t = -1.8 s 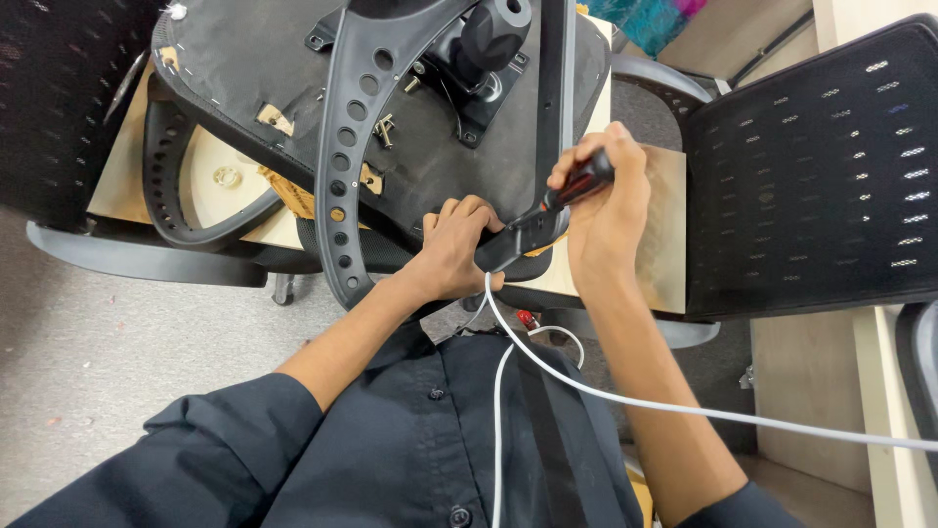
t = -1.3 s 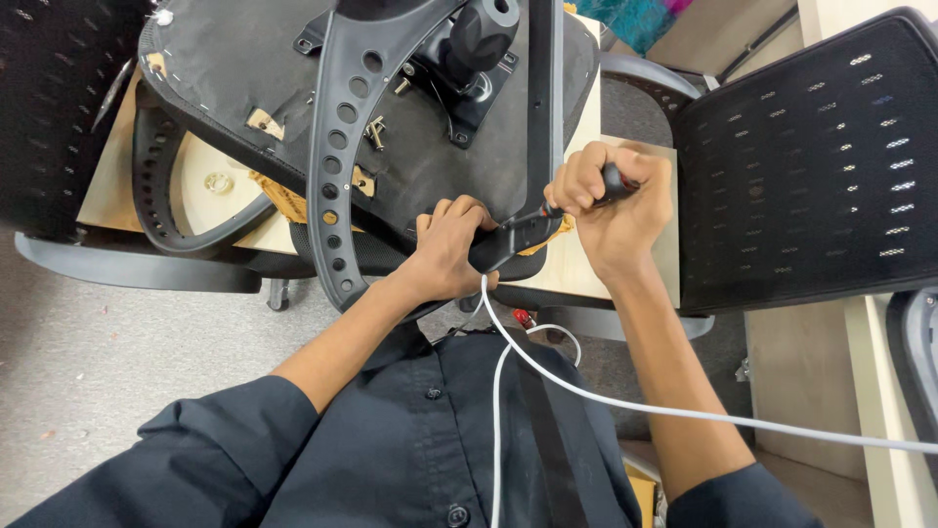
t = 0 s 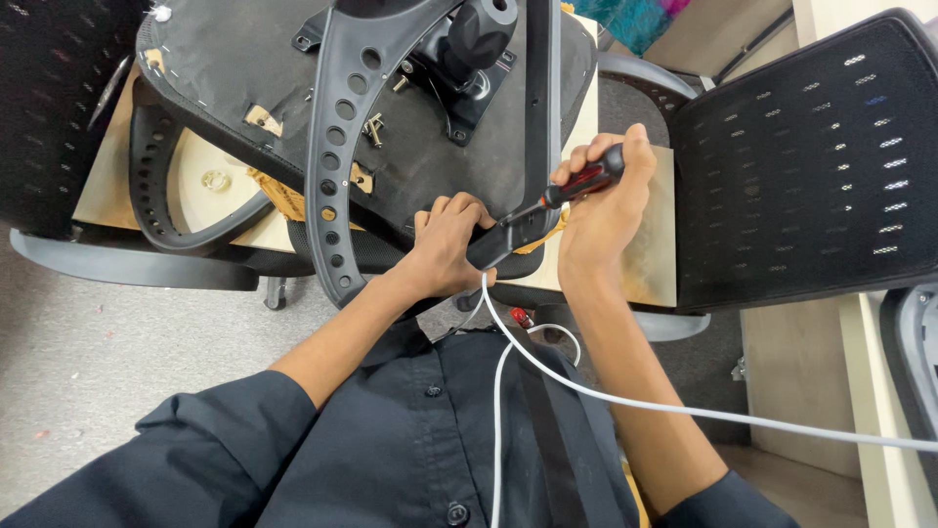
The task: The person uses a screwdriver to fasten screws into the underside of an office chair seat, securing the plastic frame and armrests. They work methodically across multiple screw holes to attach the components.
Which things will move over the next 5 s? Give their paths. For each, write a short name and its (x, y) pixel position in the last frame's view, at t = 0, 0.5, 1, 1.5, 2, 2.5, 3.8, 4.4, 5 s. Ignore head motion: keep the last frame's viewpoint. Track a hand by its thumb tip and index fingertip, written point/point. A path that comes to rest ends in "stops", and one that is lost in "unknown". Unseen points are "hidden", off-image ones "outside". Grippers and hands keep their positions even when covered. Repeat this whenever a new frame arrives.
black and red screwdriver: (577, 183) (571, 188) (582, 192) (586, 188) (564, 193) (573, 199) (572, 190) (601, 190) (591, 192)
right hand: (645, 141)/(599, 160) (619, 151)/(592, 163) (626, 153)/(594, 190) (646, 150)/(605, 173) (608, 154)/(568, 178) (612, 172)/(575, 205) (605, 161)/(570, 201) (647, 159)/(604, 205) (649, 151)/(598, 181)

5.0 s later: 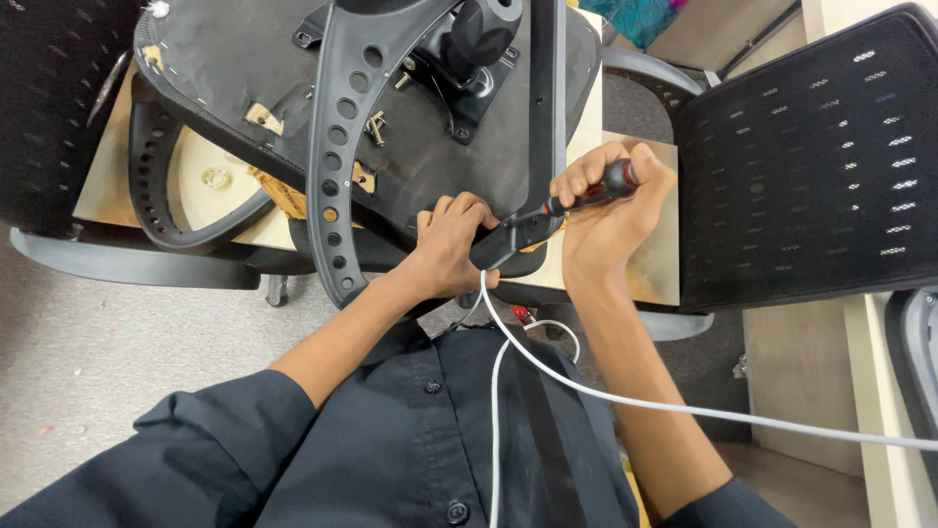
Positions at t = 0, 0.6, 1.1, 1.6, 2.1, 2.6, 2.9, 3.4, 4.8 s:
right hand: (652, 149)/(600, 180) (663, 151)/(611, 167) (656, 159)/(602, 174) (643, 151)/(602, 177) (630, 136)/(604, 148) (594, 154)/(630, 128) (606, 166)/(625, 121) (589, 162)/(622, 117) (613, 172)/(629, 120)

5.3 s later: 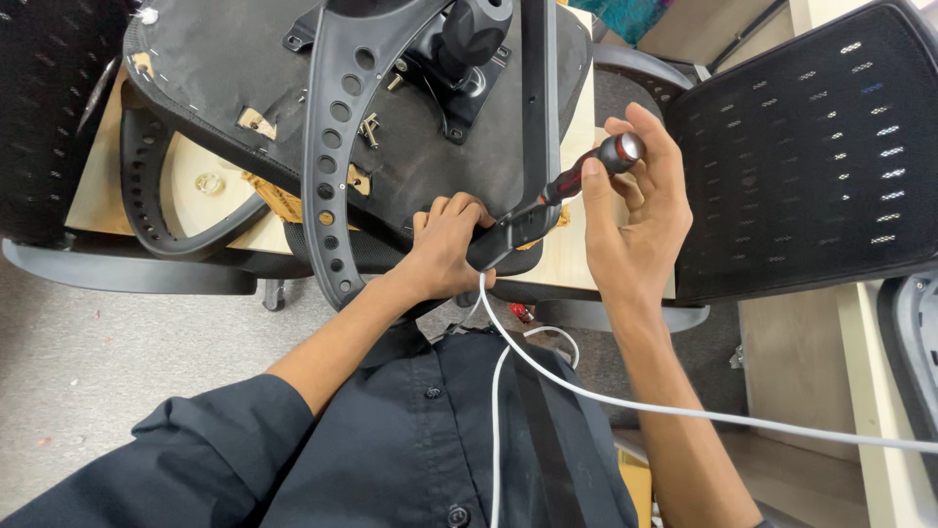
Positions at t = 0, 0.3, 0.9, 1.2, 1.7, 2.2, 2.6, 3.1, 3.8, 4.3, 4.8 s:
black and red screwdriver: (577, 176) (583, 182) (587, 186) (574, 192) (575, 183) (576, 186) (587, 187) (598, 181) stops
left hand: (488, 282)/(487, 225) (486, 281)/(486, 225) (487, 282)/(486, 224) (487, 282)/(486, 224) (501, 240)/(498, 200) (513, 229)/(510, 219) (512, 230)/(508, 230) (508, 227)/(500, 223) (508, 232)/(498, 235) (491, 239)/(500, 229) (455, 188)/(442, 198)
right hand: (592, 167)/(632, 111) (602, 169)/(630, 117) (612, 180)/(642, 118) (580, 177)/(616, 125) (581, 186)/(613, 127) (584, 184)/(623, 131) (596, 183)/(634, 136) (608, 176)/(648, 136) (609, 182)/(647, 140) (608, 180)/(644, 140) (599, 182)/(633, 140)

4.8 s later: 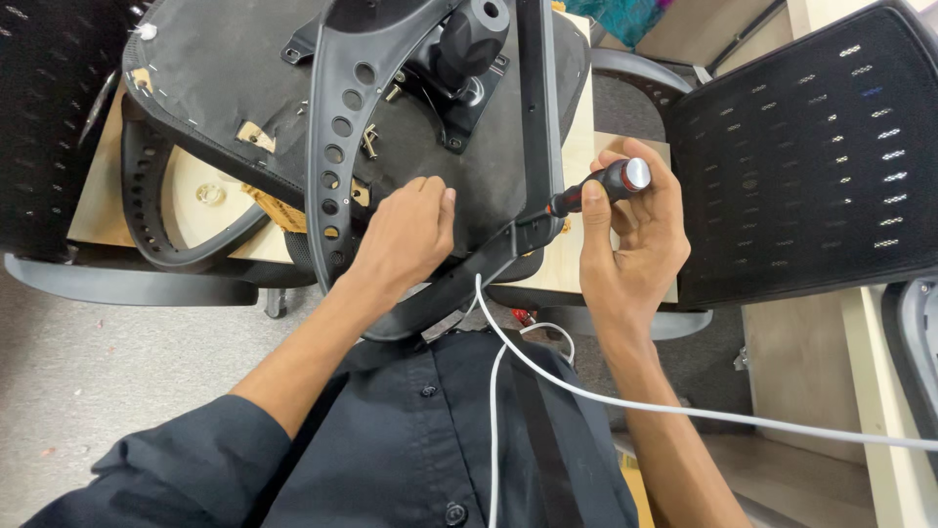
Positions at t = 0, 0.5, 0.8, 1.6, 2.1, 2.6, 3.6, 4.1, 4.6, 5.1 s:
black and red screwdriver: (589, 191) (582, 191) (581, 193) (566, 192) (538, 205) (459, 239) (422, 256) (445, 269) (430, 272) (436, 270)
perforated black plastic armrest: (333, 164) (333, 164) (333, 164) (333, 164) (320, 173) (321, 173) (319, 175) stops
left hand: (450, 194)/(437, 204) (410, 158)/(402, 160) (280, 112)/(277, 106) (299, 147)/(312, 151) (313, 221)/(349, 231) (345, 247)/(375, 254) (350, 250)/(375, 257) (348, 252)/(374, 258) (370, 266)/(374, 264) (377, 266)/(373, 269)
right hand: (591, 187)/(624, 145) (586, 189)/(619, 147) (579, 193)/(613, 148) (560, 194)/(596, 147) (528, 205)/(565, 159) (458, 237)/(493, 180) (431, 271)/(421, 224) (483, 292)/(447, 257) (466, 221)/(437, 256) (434, 233)/(448, 285)

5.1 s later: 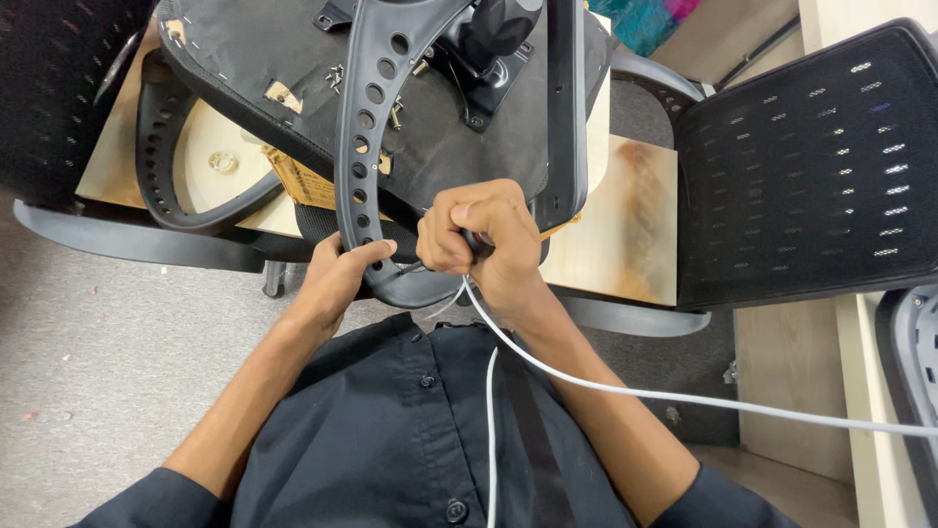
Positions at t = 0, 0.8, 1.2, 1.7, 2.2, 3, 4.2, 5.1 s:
black and red screwdriver: (462, 245) (453, 254) (459, 246) (459, 237) (449, 232) (456, 257) (424, 256) (444, 230)
right hand: (465, 207)/(472, 261) (458, 219)/(458, 258) (471, 202)/(470, 240) (489, 178)/(476, 210) (428, 219)/(437, 254) (413, 240)/(443, 282) (385, 291)/(388, 240) (433, 260)/(428, 198)

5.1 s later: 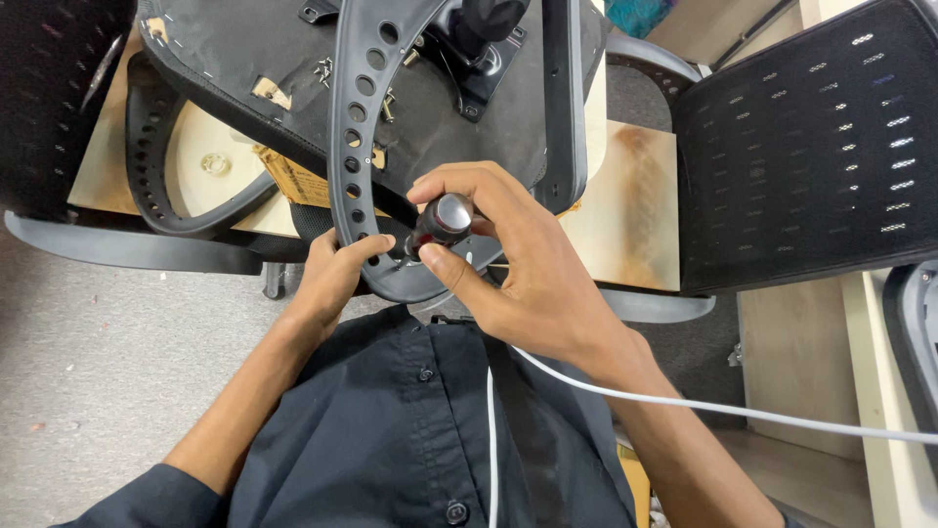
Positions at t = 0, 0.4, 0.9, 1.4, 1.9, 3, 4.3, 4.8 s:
right hand: (427, 257)/(418, 194) (413, 257)/(424, 201) (444, 252)/(433, 192) (418, 247)/(423, 186) (421, 253)/(419, 191) (415, 258)/(419, 177) (451, 249)/(441, 176) (447, 246)/(441, 178)

